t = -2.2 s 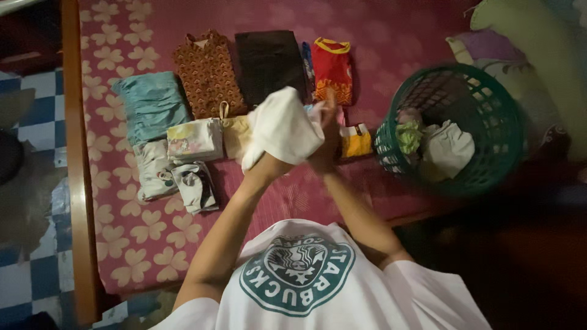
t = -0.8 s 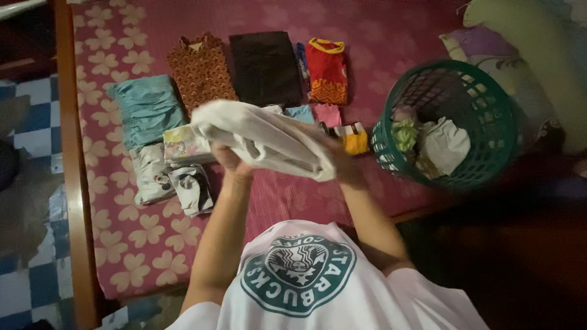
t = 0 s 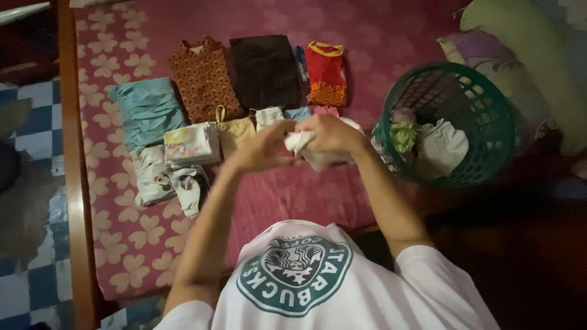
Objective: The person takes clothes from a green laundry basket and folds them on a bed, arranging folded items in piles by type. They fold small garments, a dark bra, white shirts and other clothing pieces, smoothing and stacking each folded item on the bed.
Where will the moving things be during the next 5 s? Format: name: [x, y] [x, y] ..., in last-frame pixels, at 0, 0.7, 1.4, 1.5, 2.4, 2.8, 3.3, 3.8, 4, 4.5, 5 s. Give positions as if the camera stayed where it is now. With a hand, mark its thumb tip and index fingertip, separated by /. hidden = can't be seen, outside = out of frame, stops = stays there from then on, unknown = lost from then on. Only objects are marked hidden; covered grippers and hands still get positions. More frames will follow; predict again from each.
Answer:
small white tank top: [312, 147] [302, 136] [294, 137] [284, 136] [278, 122] [256, 168] [281, 157] [280, 152] [284, 136] [277, 152] [292, 145]
left hand: [291, 159]/[293, 135] [241, 115]/[248, 117] [221, 113]/[218, 111] [207, 107]/[203, 106] [184, 113]/[188, 111] [238, 150]/[246, 138] [267, 136]/[290, 118] [251, 130]/[255, 122] [251, 143]/[255, 135] [238, 133]/[238, 125] [248, 139]/[253, 133]
right hand: [304, 151]/[302, 141] [345, 105]/[358, 104] [366, 94]/[360, 96] [343, 102]/[347, 101] [348, 94]/[350, 88] [369, 181]/[365, 187] [304, 129]/[310, 109] [330, 123]/[319, 114] [331, 115]/[329, 110] [324, 119]/[324, 111] [345, 107]/[345, 92]

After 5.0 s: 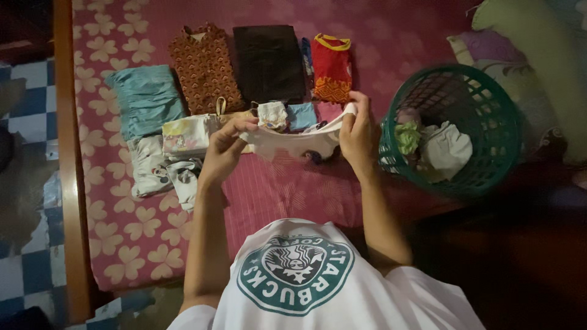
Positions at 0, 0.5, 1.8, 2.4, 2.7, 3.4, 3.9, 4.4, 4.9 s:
small white tank top: [295, 144] [262, 167] [281, 149] [300, 122] [296, 124] [290, 98] [289, 87] [256, 133] [271, 113]
left hand: [250, 136]/[256, 130] [246, 119]/[271, 103] [210, 151]/[252, 141] [240, 128]/[221, 94] [226, 110]/[198, 93] [201, 84]/[182, 66] [198, 72]/[195, 62] [222, 76]/[221, 70] [204, 88]/[203, 83]
right hand: [352, 108]/[353, 93] [333, 101]/[326, 73] [333, 105]/[332, 106] [363, 94]/[366, 90] [365, 88]/[367, 88] [373, 78]/[378, 67] [379, 58]/[383, 50] [334, 160]/[333, 155] [344, 105]/[347, 105]

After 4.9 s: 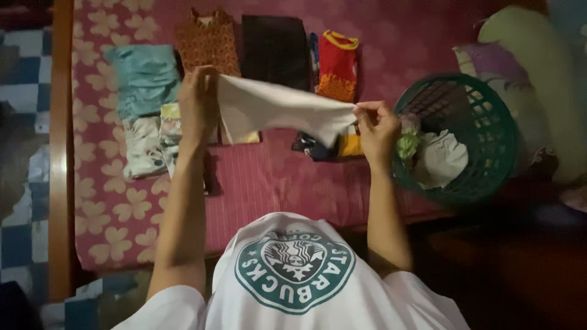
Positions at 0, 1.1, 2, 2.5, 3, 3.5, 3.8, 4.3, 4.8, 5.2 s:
small white tank top: [280, 108] [275, 185] [279, 202] [279, 196] [281, 196] [273, 197] [262, 196] [260, 199] [255, 184] [270, 162]
left hand: [212, 76]/[212, 69] [242, 216]/[243, 213] [254, 224]/[247, 213] [263, 185]/[257, 184] [288, 222]/[285, 200] [298, 213]/[293, 198] [281, 217]/[267, 216] [265, 224]/[267, 230] [251, 183]/[250, 184] [266, 181]/[268, 179]
right hand: [354, 107]/[357, 107] [317, 204]/[318, 201] [321, 222]/[323, 218] [294, 184]/[299, 181] [305, 198]/[318, 189] [292, 187]/[296, 182] [262, 189]/[267, 179] [263, 189]/[264, 182] [265, 179]/[265, 178] [285, 183]/[279, 175]

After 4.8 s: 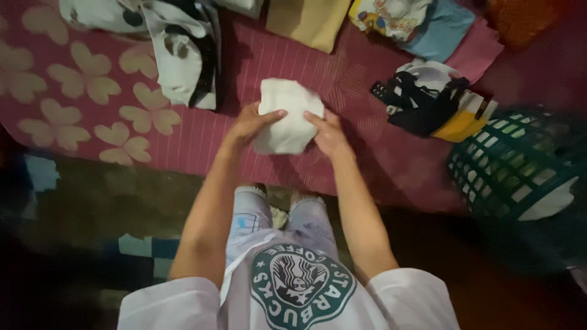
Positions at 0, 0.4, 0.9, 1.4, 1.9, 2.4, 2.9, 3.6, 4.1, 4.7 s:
small white tank top: [288, 117] [330, 101] [325, 108] [329, 100] outside outside outside stops
larger white tank top: [550, 200] [550, 200] [550, 200] [550, 200] [550, 200] [550, 200] [550, 200] [550, 200] [501, 194] outside
left hand: [284, 114]/[279, 108] [308, 123]/[313, 122] [306, 104]/[305, 93] [320, 78]/[304, 77] outside outside outside [482, 232]/[506, 231] [472, 216]/[487, 215] [562, 215]/[541, 188]
right hand: [306, 114]/[305, 106] [335, 141]/[333, 126] [346, 103]/[344, 104] [342, 96]/[343, 99] outside outside [307, 40]/[316, 51] [486, 232]/[478, 222] [472, 182]/[480, 178] outside

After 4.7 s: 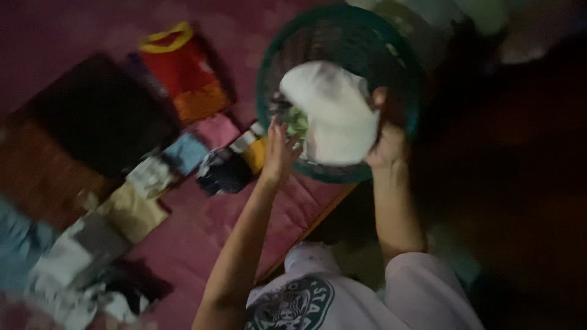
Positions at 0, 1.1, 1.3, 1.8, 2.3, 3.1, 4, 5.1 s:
larger white tank top: [332, 112] outside [120, 314] [148, 320] outside [135, 318] [78, 255] [55, 300]
left hand: [278, 126]/[283, 115] outside/[59, 321] outside/[56, 326] [84, 321]/[106, 309] outside/[80, 313] outside outside outside
right hand: [379, 110]/[377, 102] [86, 324]/[78, 298] [111, 281]/[103, 268] [101, 277]/[99, 286] outside/[86, 326] [117, 274]/[115, 277] [103, 137]/[102, 132] [178, 132]/[153, 127]

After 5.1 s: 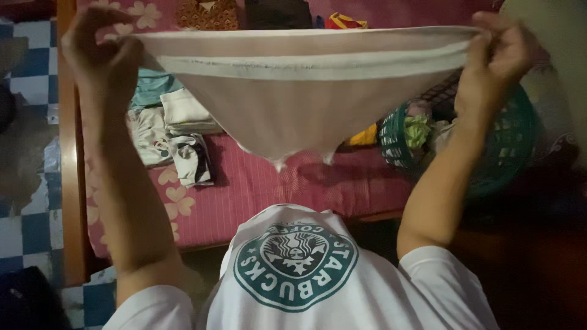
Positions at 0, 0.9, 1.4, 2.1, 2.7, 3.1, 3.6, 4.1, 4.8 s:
larger white tank top: [298, 87] [206, 174] [245, 152] [242, 155] [267, 135] [284, 93] [283, 91] [267, 67] [268, 54]
left hand: [131, 34]/[123, 13] [173, 45]/[171, 35] [199, 86]/[206, 77] [217, 136]/[237, 129] [197, 137]/[230, 129] [190, 72]/[203, 74] [184, 56]/[196, 59] [162, 50]/[157, 44] [152, 30]/[131, 13]
right hand: [478, 32]/[480, 19] [246, 281]/[224, 274] [308, 90]/[304, 107] [315, 129]/[313, 99] [332, 64]/[328, 75] [382, 40]/[369, 44] [374, 35]/[375, 28] [388, 18]/[396, 5] [392, 29]/[398, 19]

